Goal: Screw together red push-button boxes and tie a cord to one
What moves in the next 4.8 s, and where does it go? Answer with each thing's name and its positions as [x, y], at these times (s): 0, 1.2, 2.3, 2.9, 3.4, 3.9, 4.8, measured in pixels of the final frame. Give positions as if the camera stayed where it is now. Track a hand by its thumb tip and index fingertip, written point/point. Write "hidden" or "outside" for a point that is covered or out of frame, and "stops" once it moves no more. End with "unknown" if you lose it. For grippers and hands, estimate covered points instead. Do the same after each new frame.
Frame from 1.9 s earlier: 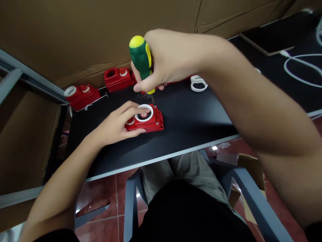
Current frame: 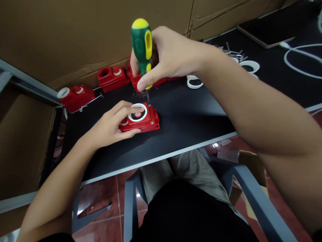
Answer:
green and yellow screwdriver: [144, 64] [142, 68] [138, 71] [136, 68] [139, 68] [141, 69] [135, 71]
left hand: [140, 131]/[142, 113] [140, 131]/[142, 112] [140, 131]/[143, 113] [141, 131]/[136, 104] [141, 131]/[138, 106] stops
right hand: [133, 94]/[137, 77] [141, 93]/[131, 80] [138, 98]/[129, 81] [143, 88]/[118, 78] [139, 102]/[138, 76] [142, 94]/[117, 73] [135, 107]/[122, 78]

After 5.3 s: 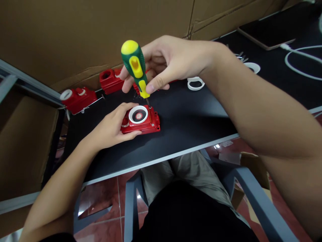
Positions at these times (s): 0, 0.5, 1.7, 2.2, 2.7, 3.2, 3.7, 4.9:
right hand: [143, 98]/[120, 82] [141, 97]/[130, 81] [143, 88]/[130, 78] [141, 104]/[137, 79] [145, 81]/[117, 73] [140, 91]/[129, 65] [142, 85]/[123, 61] [150, 82]/[117, 66]

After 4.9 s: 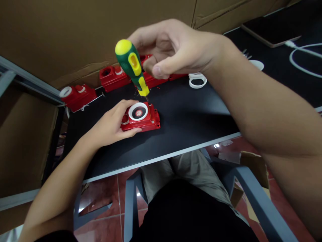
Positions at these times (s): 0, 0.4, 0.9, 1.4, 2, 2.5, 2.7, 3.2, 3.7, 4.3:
green and yellow screwdriver: [135, 73] [136, 72] [142, 70] [140, 68] [139, 64] [145, 62] [147, 63] [142, 62] [140, 63] [144, 61]
right hand: [152, 79]/[117, 61] [139, 85]/[116, 65] [137, 93]/[120, 58] unknown

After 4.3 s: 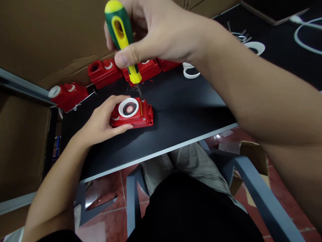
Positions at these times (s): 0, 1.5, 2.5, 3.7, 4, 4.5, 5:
green and yellow screwdriver: [127, 51] [121, 55] [151, 8] [160, 88] [155, 96] [155, 99] [155, 99]
left hand: [134, 128]/[132, 100] [136, 126]/[132, 98] [135, 125]/[127, 97] [127, 122]/[140, 113] [125, 123]/[141, 118] [126, 124]/[138, 117] [129, 124]/[138, 108]
right hand: [117, 65]/[110, 47] [114, 69]/[110, 30] outside [140, 89]/[147, 85] [139, 98]/[144, 93] [138, 100]/[142, 93] [138, 57]/[150, 63]

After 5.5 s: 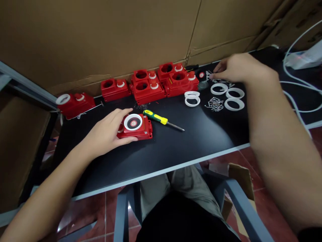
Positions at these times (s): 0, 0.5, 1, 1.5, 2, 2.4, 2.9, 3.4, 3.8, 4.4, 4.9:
red push-button box with white ring: [135, 127] [131, 126] [127, 126] [120, 127] stops
white cord: hidden [216, 71] [196, 83] [167, 101] [163, 121] [165, 121] [165, 132] stops
left hand: [139, 139]/[132, 112] [133, 135]/[130, 118] [125, 133]/[126, 117] [114, 129]/[117, 114] [167, 136]/[159, 117] [166, 142]/[163, 129] [169, 148]/[163, 145] [168, 149]/[165, 145] [170, 158]/[159, 150] [169, 145]/[159, 145] [167, 141]/[161, 147]
right hand: [212, 78]/[217, 80] [221, 65]/[220, 71] unknown

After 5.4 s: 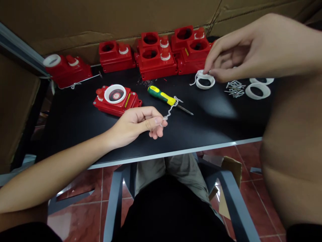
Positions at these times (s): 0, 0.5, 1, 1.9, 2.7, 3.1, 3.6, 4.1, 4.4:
green and yellow screwdriver: [168, 99] [168, 99] [168, 99] [168, 99] [168, 99] [168, 99] [181, 61] [284, 3] [237, 73]
white cord: [171, 109] [164, 118] [164, 120] [164, 122] [165, 124] [171, 115] [174, 102] [162, 130] [162, 129]
small metal screw: [207, 73] [171, 120] [165, 118] [164, 118] [164, 122] [164, 124] [160, 119] [159, 115] [159, 116]
left hand: [174, 121]/[163, 128] [173, 116]/[158, 125] [174, 118]/[159, 127] [175, 123]/[161, 127] [177, 126]/[159, 129] [175, 127]/[157, 129] [170, 120]/[153, 125] [169, 116]/[151, 122] [169, 114]/[151, 121]
right hand: [211, 83]/[203, 79] [171, 127]/[173, 124] [166, 124]/[170, 122] [165, 124]/[171, 123] [166, 129]/[169, 126] [167, 116]/[171, 106] [173, 80]/[178, 74] outside [189, 98]/[208, 92]

